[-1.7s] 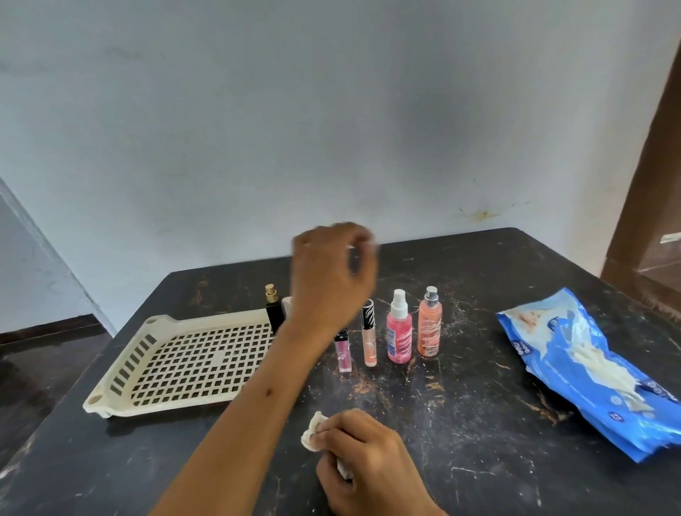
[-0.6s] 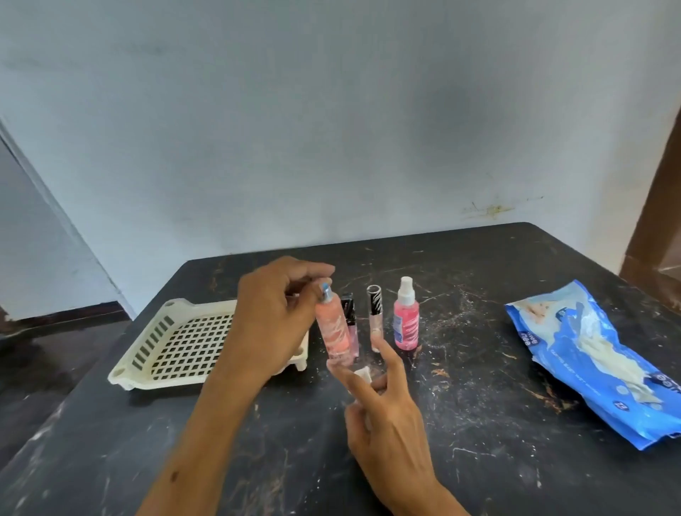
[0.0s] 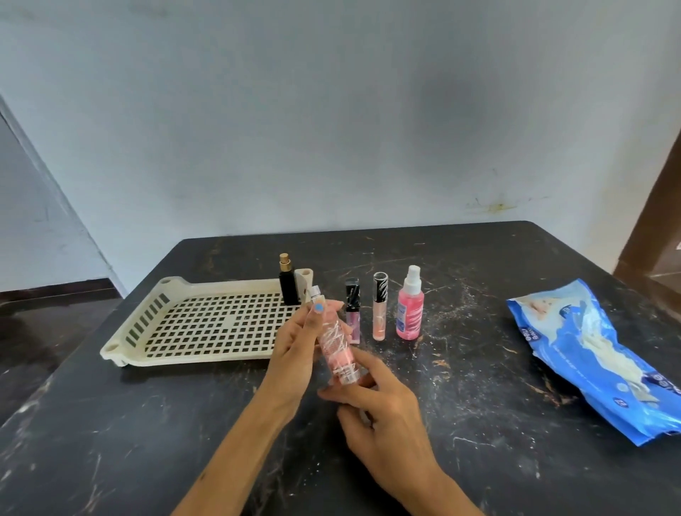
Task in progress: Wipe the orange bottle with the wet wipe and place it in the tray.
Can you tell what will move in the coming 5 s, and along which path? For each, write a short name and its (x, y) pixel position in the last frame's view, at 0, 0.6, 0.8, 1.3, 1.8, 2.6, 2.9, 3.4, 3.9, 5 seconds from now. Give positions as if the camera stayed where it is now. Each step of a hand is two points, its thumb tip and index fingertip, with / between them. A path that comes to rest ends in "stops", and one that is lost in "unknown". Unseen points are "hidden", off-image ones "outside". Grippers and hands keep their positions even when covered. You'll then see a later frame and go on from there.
orange spray bottle: (334, 340) (341, 365) (342, 364) (339, 367) (336, 372) (343, 368) (349, 372) (344, 371) (335, 363) (336, 355)
crumpled white wet wipe: (364, 415) (353, 324) (349, 325) (348, 342) (341, 344) (354, 327) (367, 318) (359, 330) (347, 349) (336, 365)
left hand: (324, 305)/(347, 307) (332, 328)/(368, 336) (333, 327)/(367, 331) (336, 328)/(365, 330) (335, 329)/(353, 329) (342, 333)/(365, 342) (352, 339)/(371, 355) (342, 336)/(368, 341) (327, 328)/(359, 334) (330, 326)/(356, 345)
right hand: (338, 399)/(318, 391) (367, 336)/(354, 319) (359, 344)/(347, 325) (357, 349)/(347, 341) (347, 354)/(339, 348) (365, 341)/(358, 326) (377, 335)/(371, 316) (367, 345)/(360, 325) (355, 361)/(345, 347) (344, 368)/(335, 367)

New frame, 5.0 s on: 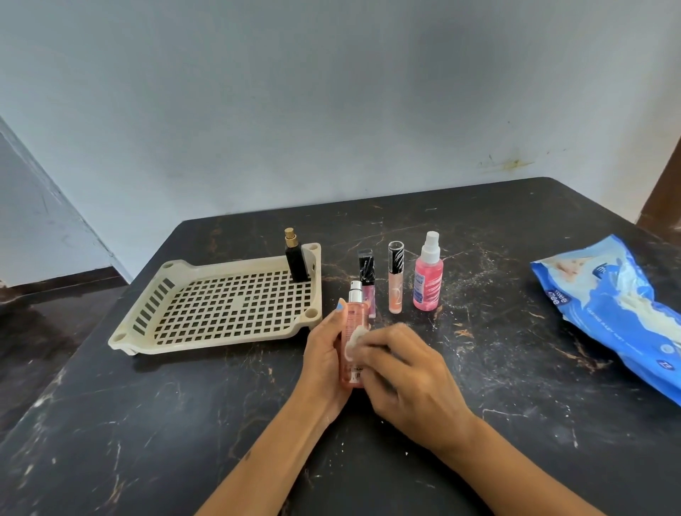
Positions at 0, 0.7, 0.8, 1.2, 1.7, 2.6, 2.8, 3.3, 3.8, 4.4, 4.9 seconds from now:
orange spray bottle: (353, 332) (352, 333) (352, 331) (352, 329) (346, 339) (360, 351) (350, 336) (351, 335) (356, 329) (356, 336) (355, 357)
crumpled white wet wipe: (355, 343) (355, 360) (356, 337) (349, 352) (344, 368) (370, 317) (349, 361) (354, 352) (352, 347) (353, 354) (358, 334)
left hand: (345, 302)/(373, 320) (344, 302)/(367, 321) (346, 303)/(369, 323) (344, 304)/(368, 324) (333, 304)/(362, 313) (354, 313)/(384, 322) (338, 308)/(362, 325) (352, 308)/(366, 324) (343, 304)/(365, 321) (351, 307)/(367, 319) (357, 309)/(377, 317)
right hand: (364, 345)/(354, 345) (362, 359)/(354, 361) (364, 347)/(354, 341) (353, 362)/(346, 366) (353, 385)/(343, 378) (384, 335)/(367, 314) (364, 366)/(348, 362) (363, 363)/(353, 353) (364, 363)/(351, 354) (363, 359)/(353, 350) (372, 348)/(363, 338)

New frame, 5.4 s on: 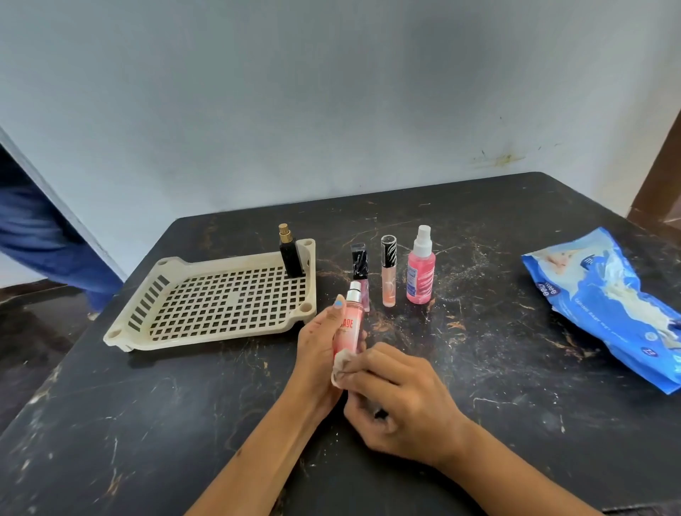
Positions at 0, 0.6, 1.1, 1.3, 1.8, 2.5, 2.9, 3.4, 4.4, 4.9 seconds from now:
orange spray bottle: (347, 334) (347, 345) (353, 348) (357, 350) (359, 350) (347, 333) (351, 349) (350, 351) (258, 257) (269, 253)
crumpled white wet wipe: (342, 367) (352, 327) (363, 315) (370, 306) (375, 306) (340, 359) (358, 321) (353, 322) (335, 387) (336, 385)
left hand: (343, 301)/(357, 317) (348, 300)/(368, 312) (361, 300)/(373, 315) (358, 309)/(379, 314) (357, 306)/(378, 311) (342, 296)/(363, 312) (352, 298)/(375, 314) (349, 297)/(376, 313) (258, 239)/(259, 231) (268, 237)/(268, 227)
right hand: (352, 377)/(341, 374) (368, 343)/(354, 332) (376, 332)/(365, 321) (383, 326)/(373, 308) (381, 326)/(372, 311) (352, 368)/(341, 364) (371, 337)/(357, 327) (366, 341)/(352, 326) (341, 386)/(346, 402) (344, 386)/(345, 399)

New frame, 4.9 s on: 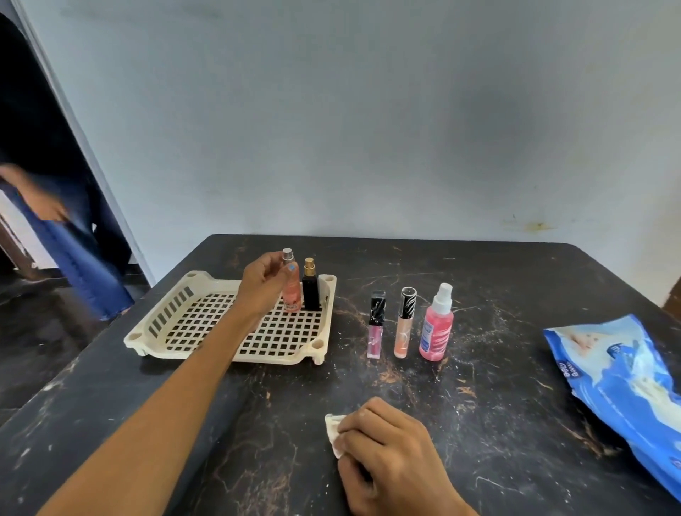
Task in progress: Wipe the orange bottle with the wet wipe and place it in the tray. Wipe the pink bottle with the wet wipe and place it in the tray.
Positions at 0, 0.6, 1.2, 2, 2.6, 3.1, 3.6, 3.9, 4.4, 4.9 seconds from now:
pink spray bottle with white cap: (436, 327) (436, 327) (443, 309) (357, 356) (373, 390) (370, 391) (377, 391) (376, 387) (372, 383) (371, 378)
crumpled white wet wipe: (335, 432) (338, 425) (373, 397) (369, 428) (379, 357) (377, 371) (384, 352) (386, 354) (381, 369) (378, 364)
left hand: (293, 267)/(295, 259) (470, 282)/(461, 261) (439, 263)/(455, 248) (345, 305)/(380, 332) (372, 349)/(405, 359) (364, 357)/(399, 360) (371, 355)/(403, 360) (370, 357)/(398, 353) (370, 355)/(397, 352) (368, 350)/(394, 349)
right hand: (343, 435)/(342, 449) (348, 426)/(351, 444) (375, 401)/(367, 405) (381, 415)/(376, 432) (391, 377)/(379, 359) (388, 381)/(377, 373) (396, 369)/(388, 353) (395, 371)/(388, 355) (395, 377)/(382, 369) (393, 376)/(379, 364)

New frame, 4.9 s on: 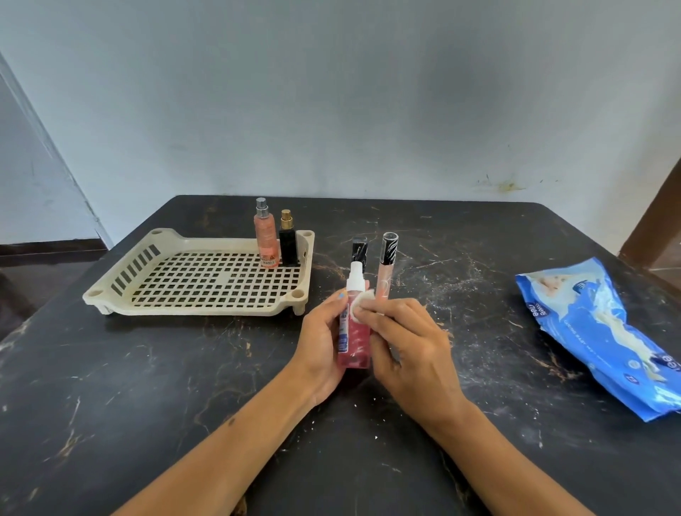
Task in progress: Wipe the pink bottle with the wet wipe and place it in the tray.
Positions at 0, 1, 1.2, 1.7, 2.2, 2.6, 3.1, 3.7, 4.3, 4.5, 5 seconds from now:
pink spray bottle with white cap: (353, 323) (349, 324) (351, 324) (355, 319) (355, 327) (354, 323) (370, 350) (357, 330) (358, 339) (359, 331) (353, 333)
crumpled white wet wipe: (361, 305) (352, 317) (360, 326) (350, 339) (358, 323) (345, 358) (398, 288) (348, 356) (362, 318) (348, 349) (346, 354)
left hand: (350, 294)/(376, 293) (344, 295)/(373, 300) (341, 296)/(372, 300) (349, 298)/(379, 308) (349, 297)/(377, 308) (348, 296)/(377, 304) (369, 310)/(397, 330) (358, 305)/(375, 326) (359, 308)/(382, 315) (365, 310)/(379, 323) (360, 301)/(380, 312)
right hand: (377, 316)/(362, 306) (369, 333)/(348, 319) (373, 338)/(354, 329) (360, 349)/(347, 341) (378, 334)/(355, 325) (364, 361)/(348, 361) (399, 310)/(397, 283) (361, 371)/(342, 367) (374, 334)/(358, 322) (360, 360)/(344, 357) (356, 367)/(342, 367)

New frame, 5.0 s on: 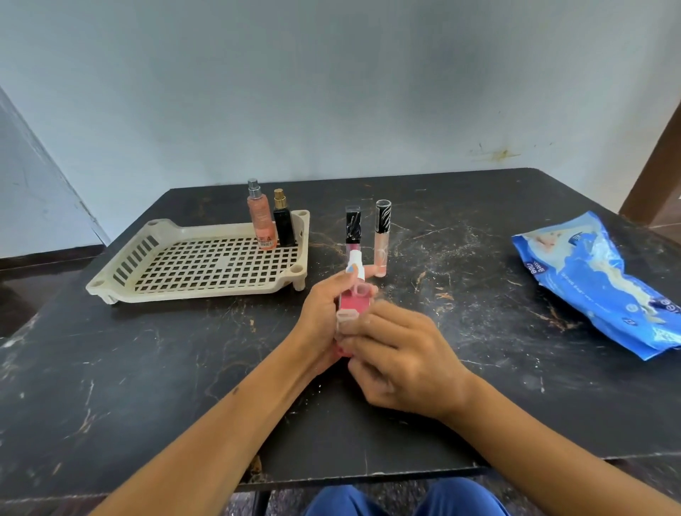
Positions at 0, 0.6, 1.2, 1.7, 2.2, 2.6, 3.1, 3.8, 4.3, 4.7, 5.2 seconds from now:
pink spray bottle with white cap: (353, 301) (347, 297) (350, 290) (347, 292) (339, 291) (340, 293) (351, 283) (355, 296) (349, 294) (331, 268) (236, 228)
crumpled white wet wipe: (347, 318) (339, 309) (341, 322) (343, 304) (334, 323) (345, 308) (337, 314) (376, 265) (363, 273) (329, 326) (331, 320)
left hand: (357, 269)/(378, 279) (343, 264)/(367, 284) (358, 264)/(376, 276) (336, 263)/(367, 278) (328, 264)/(361, 291) (327, 256)/(367, 275) (343, 257)/(376, 279) (353, 268)/(379, 267) (365, 264)/(378, 272) (321, 244)/(343, 251) (239, 213)/(233, 198)
right hand: (358, 329)/(344, 331) (342, 332)/(338, 325) (342, 325)/(342, 325) (364, 312)/(342, 304) (340, 333)/(334, 331) (361, 310)/(353, 307) (356, 318)/(343, 312) (381, 283)/(376, 268) (369, 293)/(361, 280) (336, 337)/(326, 328) (344, 329)/(333, 325)

